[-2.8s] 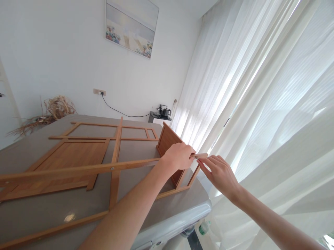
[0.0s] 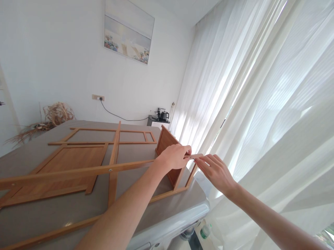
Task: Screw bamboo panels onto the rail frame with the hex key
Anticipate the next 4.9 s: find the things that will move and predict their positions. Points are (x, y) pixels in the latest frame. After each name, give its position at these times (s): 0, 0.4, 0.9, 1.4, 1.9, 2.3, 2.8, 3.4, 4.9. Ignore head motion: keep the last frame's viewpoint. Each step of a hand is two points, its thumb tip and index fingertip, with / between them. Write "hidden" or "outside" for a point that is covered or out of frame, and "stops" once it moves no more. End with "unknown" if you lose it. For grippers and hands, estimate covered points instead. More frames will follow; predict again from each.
small metal hex key: (193, 158) (192, 159) (192, 158) (192, 159) (191, 159) (193, 159) (187, 184) hidden hidden
left hand: (190, 158)/(190, 157) (191, 159)/(190, 158) (190, 158)/(189, 158) (191, 159)/(189, 158) (191, 160)/(190, 158) (191, 160)/(190, 157) (190, 160)/(192, 157) (190, 159)/(191, 159) outside
right hand: (201, 164)/(196, 163) (199, 163)/(193, 161) (200, 163)/(192, 161) (197, 163)/(193, 162) (195, 164)/(191, 161) (200, 164)/(196, 164) (190, 183)/(188, 187) (178, 191)/(176, 192) unknown

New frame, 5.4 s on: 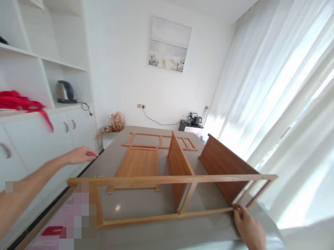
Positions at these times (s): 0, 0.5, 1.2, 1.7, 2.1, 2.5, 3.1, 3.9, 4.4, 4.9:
small metal hex key: hidden hidden hidden (276, 203) (275, 183) (271, 180) (268, 179) (268, 179) (275, 182) (248, 200)
small silver screw: hidden hidden (261, 213) (238, 192) hidden hidden hidden hidden hidden hidden
right hand: (236, 210)/(234, 210) (244, 213)/(241, 208) (261, 213)/(251, 215) (278, 207)/(269, 202) (287, 189)/(284, 182) (279, 186)/(274, 182) (276, 189)/(273, 181) (274, 184)/(273, 182) (278, 190)/(273, 184) (252, 204)/(245, 201)

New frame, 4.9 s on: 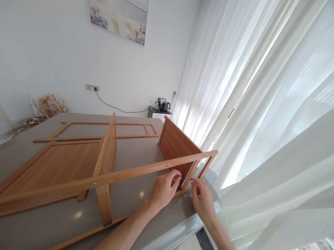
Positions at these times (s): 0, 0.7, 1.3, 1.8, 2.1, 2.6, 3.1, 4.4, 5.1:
small silver screw: hidden hidden (191, 196) (191, 194) (190, 196) (188, 195) (187, 194) (185, 193) (185, 195)
left hand: (179, 177)/(181, 177) (185, 195)/(188, 200) (187, 199)/(190, 201) (188, 199)/(191, 200) (187, 197)/(188, 199) (181, 196)/(179, 188) (181, 194)/(183, 188) (182, 192)/(185, 194) (182, 193)/(184, 195)
right hand: (194, 184)/(189, 182) (198, 196)/(193, 197) (193, 194)/(189, 200) (192, 191)/(187, 197) (190, 193)/(187, 199) (194, 195)/(194, 200) (190, 196)/(189, 195) (191, 199)/(187, 198) (188, 198)/(187, 198)

